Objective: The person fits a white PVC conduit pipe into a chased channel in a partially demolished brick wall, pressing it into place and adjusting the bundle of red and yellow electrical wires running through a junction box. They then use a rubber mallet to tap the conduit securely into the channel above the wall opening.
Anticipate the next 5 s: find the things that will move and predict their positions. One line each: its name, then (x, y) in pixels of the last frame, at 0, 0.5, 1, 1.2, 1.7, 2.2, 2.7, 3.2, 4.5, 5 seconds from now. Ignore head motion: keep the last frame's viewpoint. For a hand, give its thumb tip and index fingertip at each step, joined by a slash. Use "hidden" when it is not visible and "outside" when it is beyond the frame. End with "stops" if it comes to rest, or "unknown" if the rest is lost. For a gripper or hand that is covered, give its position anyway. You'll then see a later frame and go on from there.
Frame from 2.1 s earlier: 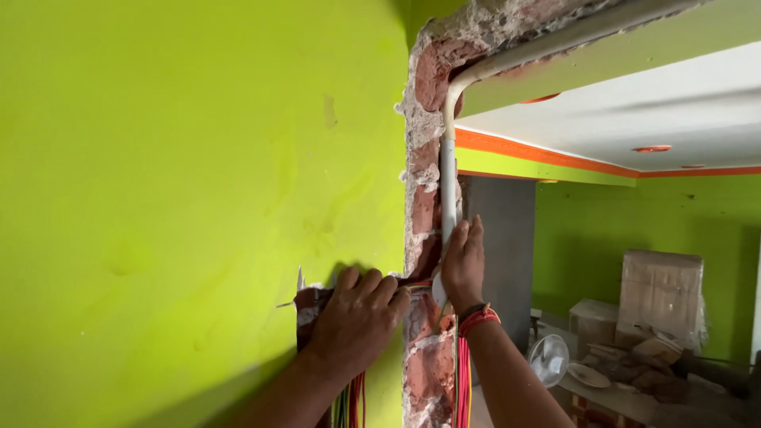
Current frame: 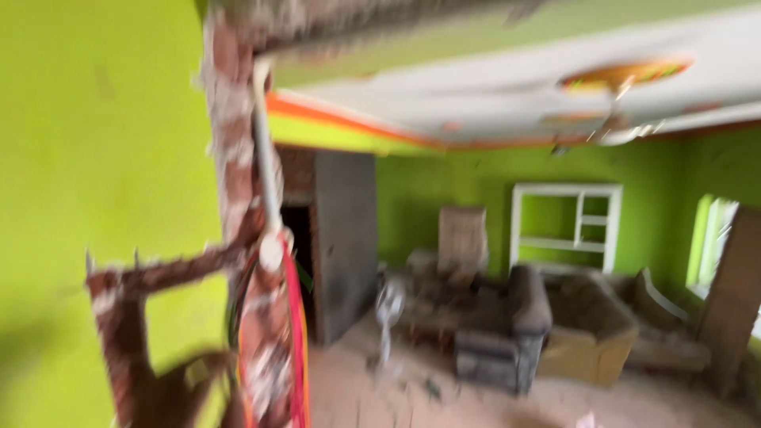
bundle of red, yellow, green and black wires: (239, 351) outside stops

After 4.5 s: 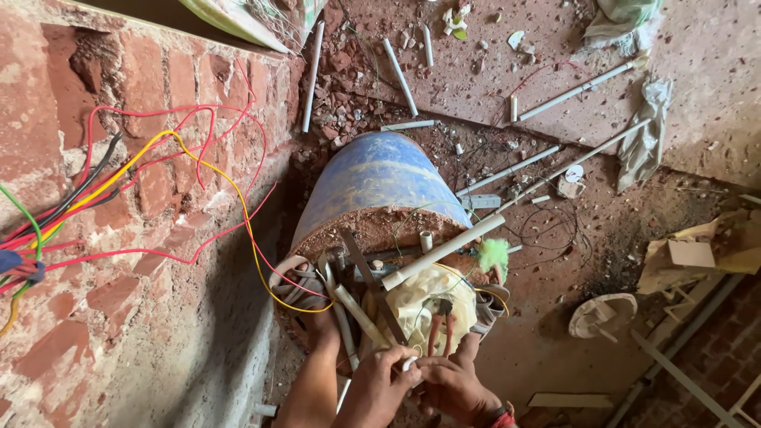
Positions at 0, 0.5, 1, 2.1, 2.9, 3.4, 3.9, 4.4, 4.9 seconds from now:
small white metal pipe clip: (409, 363) (337, 345) (326, 353) (346, 377) hidden hidden hidden hidden hidden
left hand: (418, 371)/(412, 354) (320, 344)/(322, 345) (305, 357)/(312, 356) (327, 378)/(333, 380) (355, 394)/(356, 384) unknown
right hand: (426, 365)/(408, 374) (420, 345)/(414, 348) (474, 302)/(461, 294) (504, 341)/(484, 330) unknown

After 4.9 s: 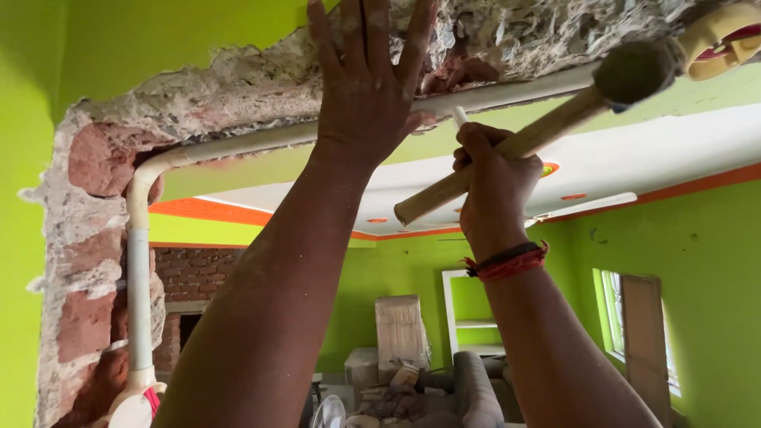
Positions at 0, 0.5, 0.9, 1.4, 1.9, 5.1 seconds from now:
blue-headed hammer with wooden handle: (565, 117) (545, 89) (514, 59) (529, 90) (547, 85) outside
small white metal pipe clip: (460, 117) (436, 82) (418, 54) (434, 62) (442, 62) outside
left hand: (434, 118)/(418, 4) (431, 92)/outside (426, 46)/outside (430, 61)/outside (427, 66)/outside outside
right hand: (467, 134)/(469, 135) (442, 99)/(443, 93) (423, 71)/(426, 66) (436, 81)/(447, 72) (446, 79)/(455, 72) outside

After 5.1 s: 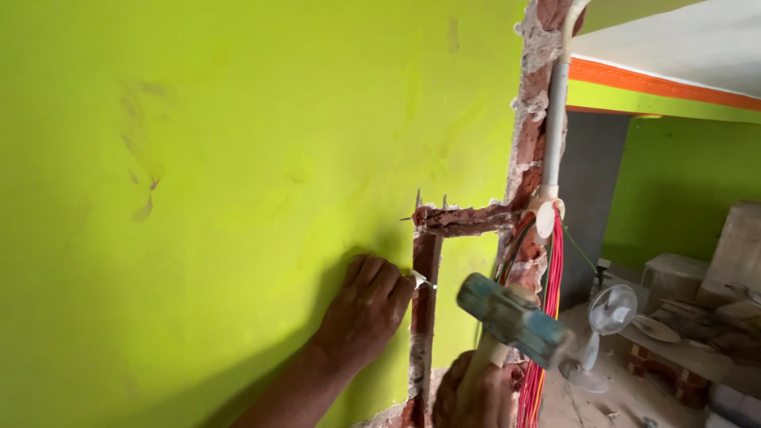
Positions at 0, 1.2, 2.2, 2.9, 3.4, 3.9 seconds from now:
blue-headed hammer with wooden handle: (499, 339) (459, 319) hidden hidden hidden hidden
right hand: (453, 353)/(454, 368) (464, 343)/(444, 364) unknown

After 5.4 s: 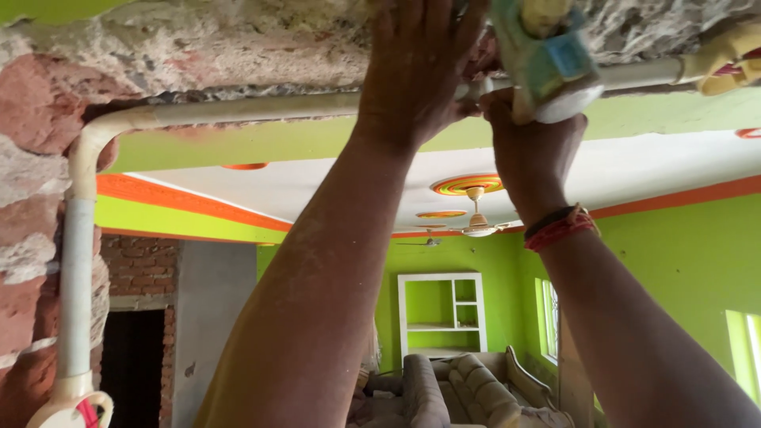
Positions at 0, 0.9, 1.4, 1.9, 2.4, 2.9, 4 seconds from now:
blue-headed hammer with wooden handle: (545, 65) (591, 187) (558, 207) (545, 178) (550, 190) (557, 127) (519, 180)
right hand: (490, 97)/(496, 101) (553, 209)/(573, 232) (574, 213)/(589, 188) (559, 187)/(577, 157) (564, 187)/(581, 155) (562, 151)/(588, 123) (530, 191)/(547, 174)

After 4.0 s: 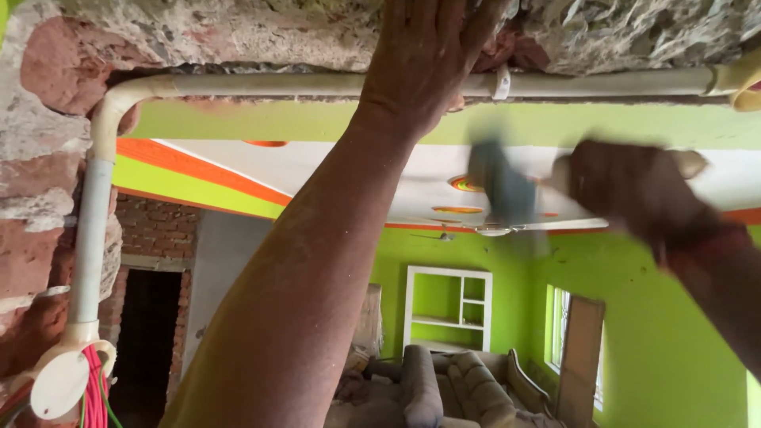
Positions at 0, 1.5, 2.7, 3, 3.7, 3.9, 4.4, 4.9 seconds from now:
blue-headed hammer with wooden handle: (541, 184) (553, 248) (567, 268) (505, 156) (515, 163) (558, 264) (565, 259) (535, 227)
left hand: (446, 91)/outside (450, 108)/outside (415, 47)/outside (412, 54)/outside (423, 43)/outside (422, 43)/outside (422, 32)/outside (412, 52)/outside
right hand: (552, 196)/(572, 181) (546, 269)/(542, 279) (576, 286)/(540, 228) (489, 186)/(458, 182) (489, 185)/(460, 191) (523, 270)/(491, 239) (518, 239)/(492, 221) (514, 256)/(472, 256)

